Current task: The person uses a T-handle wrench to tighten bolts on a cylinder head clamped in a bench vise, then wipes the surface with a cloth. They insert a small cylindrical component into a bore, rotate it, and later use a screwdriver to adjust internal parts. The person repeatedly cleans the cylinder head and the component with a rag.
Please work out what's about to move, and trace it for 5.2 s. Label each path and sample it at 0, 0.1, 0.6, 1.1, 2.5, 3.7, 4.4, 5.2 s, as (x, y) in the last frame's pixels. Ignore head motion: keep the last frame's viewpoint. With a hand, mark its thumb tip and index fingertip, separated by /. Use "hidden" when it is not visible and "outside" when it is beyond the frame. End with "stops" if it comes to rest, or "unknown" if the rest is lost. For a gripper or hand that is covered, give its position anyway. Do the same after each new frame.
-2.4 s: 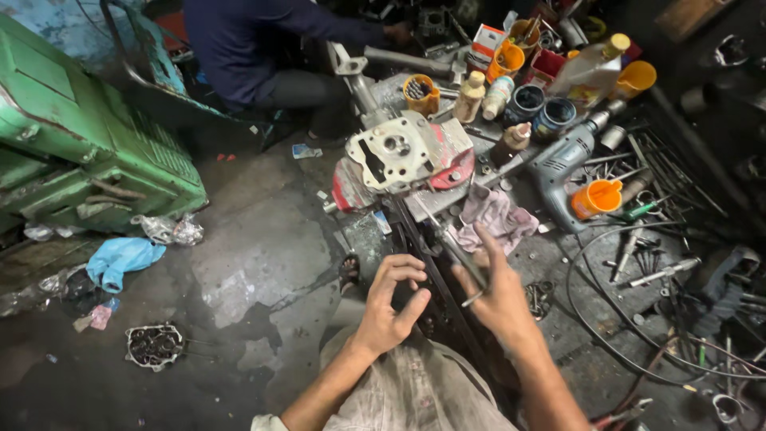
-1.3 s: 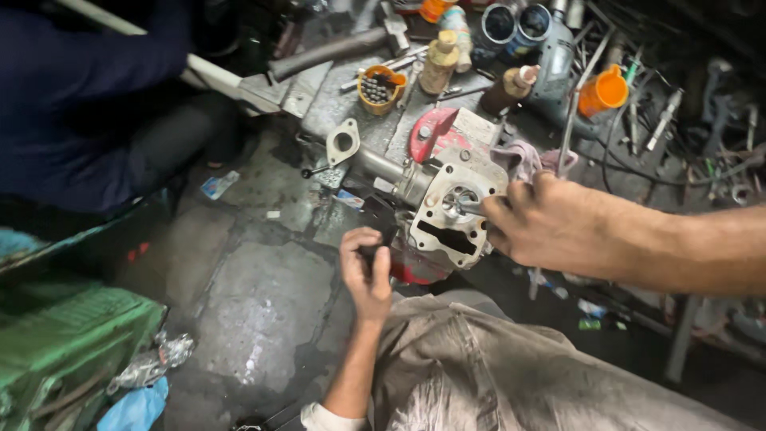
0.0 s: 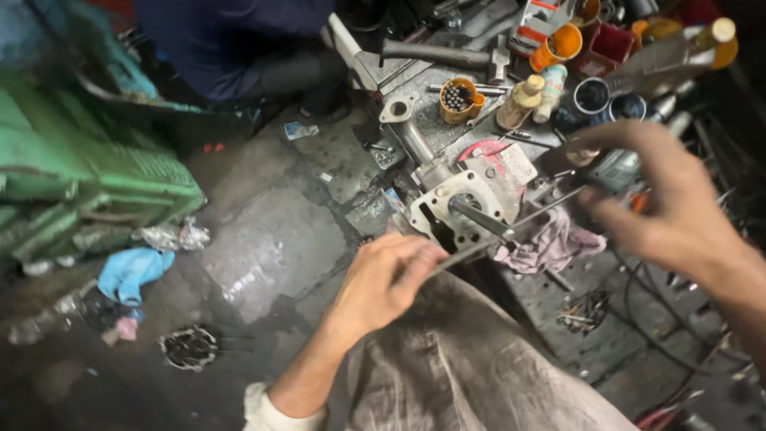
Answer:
metal T-handle wrench: (488, 223) (492, 227) (471, 233) (505, 252) (495, 249) (485, 240) (534, 274) (484, 246)
left hand: (432, 255)/(434, 261) (466, 277)/(451, 280) (414, 294)/(413, 278) (589, 143)/(577, 126) (444, 331)/(420, 239) (427, 286)/(416, 295) (655, 227)/(635, 231) (442, 318)/(432, 257)
right hand: (582, 199)/(584, 135) (548, 233)/(513, 185) (496, 252)/(489, 221) (499, 245)/(480, 251) (539, 297)/(530, 248) (511, 258)/(501, 232) (522, 260)/(501, 258) (518, 280)/(519, 250)

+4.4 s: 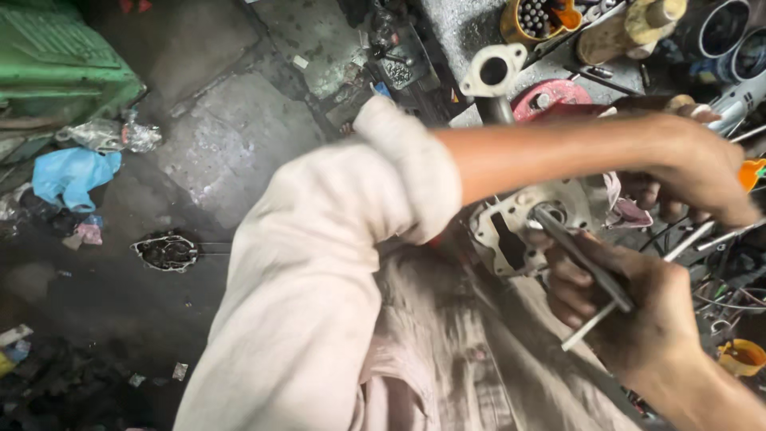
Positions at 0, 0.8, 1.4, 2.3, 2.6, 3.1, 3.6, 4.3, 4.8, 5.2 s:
metal T-handle wrench: (586, 261) (558, 251) (587, 255) (569, 247) (589, 260) (621, 259) (566, 248) (585, 224) (646, 308) (619, 286)
left hand: (754, 229)/(710, 215) (507, 350)/(504, 278) (737, 239)/(667, 208) (504, 346)/(492, 259) outside (649, 282)/(539, 245) (512, 342)/(506, 276) (662, 260)/(638, 218) (617, 154)/(632, 123) (409, 174)/(406, 155)
right hand: (596, 267)/(559, 248) (585, 288)/(586, 244) (600, 240)/(543, 241) (603, 305)/(614, 272) (599, 274)/(565, 240) (734, 268)/outside (607, 293)/(592, 242) (630, 221)/(544, 198) (757, 409)/(715, 337) outside

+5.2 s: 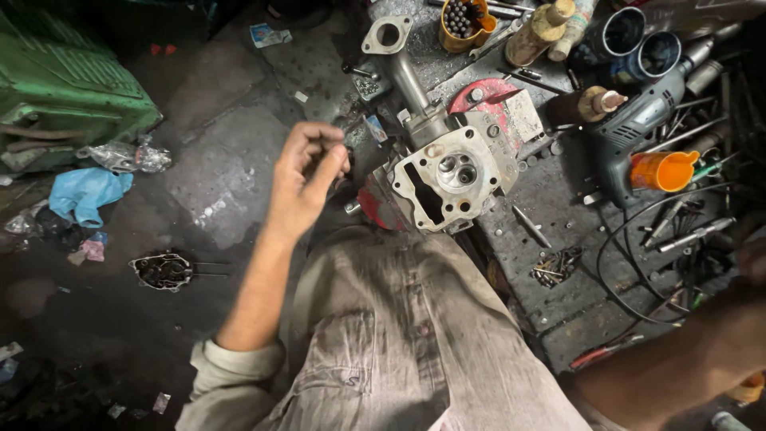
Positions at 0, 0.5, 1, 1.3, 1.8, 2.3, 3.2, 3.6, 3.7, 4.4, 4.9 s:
metal T-handle wrench: (527, 243) (522, 235) (492, 227) (482, 208) (479, 205) (522, 225) (468, 201) (508, 229) (509, 231) (471, 198) (498, 214)
left hand: (343, 153)/(340, 136) (337, 187)/(330, 173) (418, 354)/(432, 270) (454, 307)/(448, 293) (460, 293)/(447, 215) (636, 205)/(618, 177) (425, 277)/(414, 210) (678, 167)/(663, 133) (662, 198)/(639, 170) (427, 280)/(406, 260) (616, 138)/(621, 101)
right hand: (742, 252)/(763, 233) (512, 248)/(513, 217) (515, 245)/(487, 183) (548, 227)/(502, 172) (526, 261)/(524, 196) (523, 202)/(496, 205) (509, 258)/(527, 240) (505, 218)/(471, 221) (508, 206)/(461, 209) (533, 229)/(502, 185) (523, 219)/(502, 232)

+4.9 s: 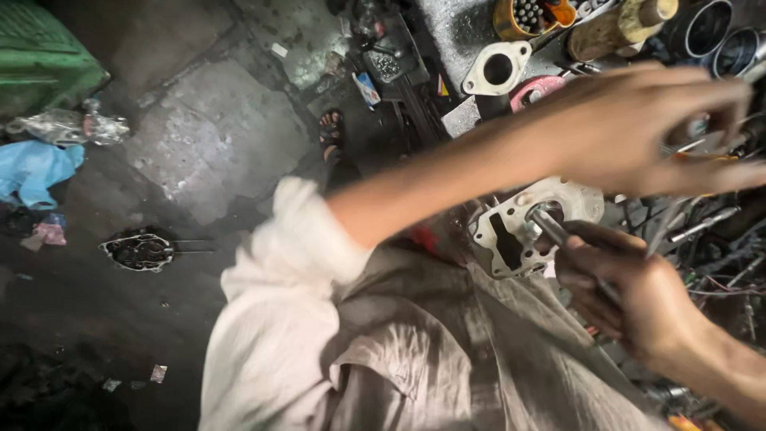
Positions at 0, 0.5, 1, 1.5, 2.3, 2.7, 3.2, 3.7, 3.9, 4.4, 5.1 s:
metal T-handle wrench: (577, 254) (618, 275) (562, 250) (590, 247) (689, 258) (683, 209) stops
pale pink rag: hidden (555, 260) (555, 260) (555, 260) (555, 260) (555, 260) (558, 254) (615, 349) (583, 321) (569, 223) (525, 266)
left hand: (737, 193)/(725, 133) (628, 282)/(517, 254) (512, 343)/(496, 265) (704, 242)/(669, 206) (434, 136)/(424, 114) (396, 155)/(383, 135) (377, 198)/(362, 178) (579, 352)/(609, 307) (549, 317)/(543, 292) (510, 316)/(511, 287) (369, 166)/(378, 164)
right hand: (590, 248)/(558, 254) (684, 273)/(736, 215) (579, 302)/(597, 282) (604, 231)/(550, 229) (655, 274)/(631, 276) (629, 214)/(657, 204) (541, 263)/(551, 249) (587, 317)/(590, 307) (565, 324)/(580, 296) (556, 258)/(551, 221) (509, 271)/(507, 218)

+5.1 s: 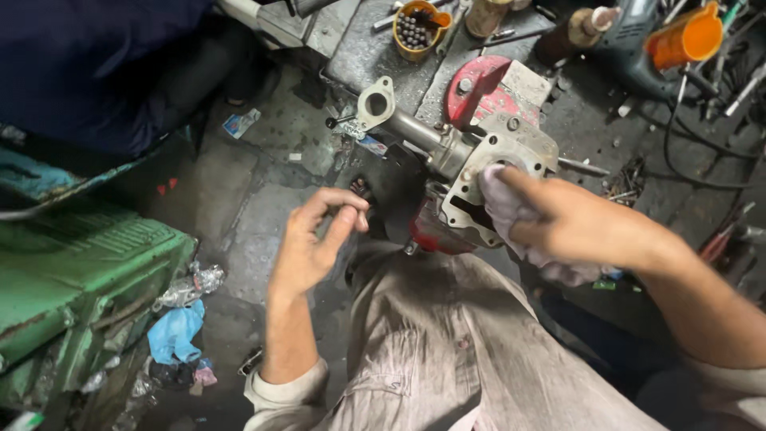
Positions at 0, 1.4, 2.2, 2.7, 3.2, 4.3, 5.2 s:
pale pink rag: (521, 221) (608, 164) (581, 155) (665, 144) (623, 176) (602, 166) (568, 200)
small metal engine valve: hidden hidden (580, 248) (585, 198) (661, 197) (662, 203) (615, 253)
left hand: (350, 211)/(357, 206) (327, 252)/(353, 250) (557, 249)/(604, 230) (578, 218)/(605, 213) (650, 234)/(658, 241) (647, 250)/(677, 254) (586, 269)/(600, 242)
right hand: (513, 232)/(492, 189) (547, 61)/(558, 63) (588, 144)/(596, 127) (690, 155)/(702, 132) (652, 195)/(653, 142) (607, 197)/(580, 153) (598, 243)/(580, 234)

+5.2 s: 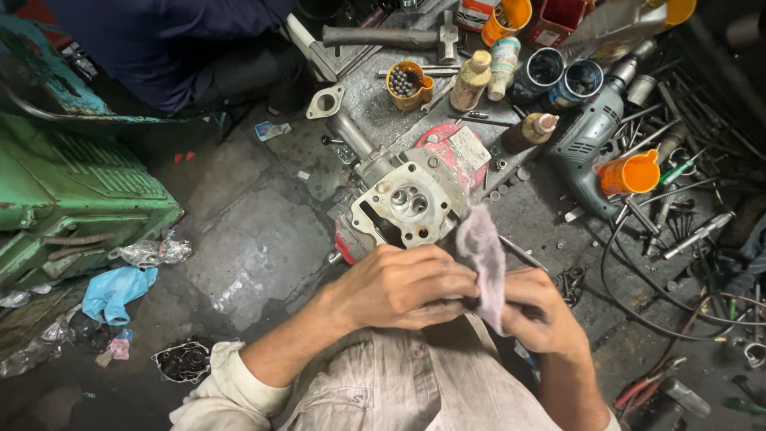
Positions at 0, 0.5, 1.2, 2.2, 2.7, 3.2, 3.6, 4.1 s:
pale pink rag: (485, 263) (487, 288) (523, 247) stops
small metal engine valve: (490, 307) (479, 328) (411, 285) (419, 216) (409, 207) (408, 205) (409, 204) hidden
left hand: (460, 312)/(473, 286) (465, 334)/(472, 306) (404, 306)/(397, 271) (366, 206)/(367, 167) (368, 205)/(379, 168) (367, 192)/(380, 163) (369, 189)/(387, 170) (374, 190)/(380, 159)
right hand: (498, 311)/(486, 298) (519, 341)/(517, 333) (430, 302)/(422, 259) (420, 233)/(424, 227) (384, 227)/(403, 209) (398, 225)/(402, 209) (405, 222)/(408, 209) (393, 224)/(405, 209)

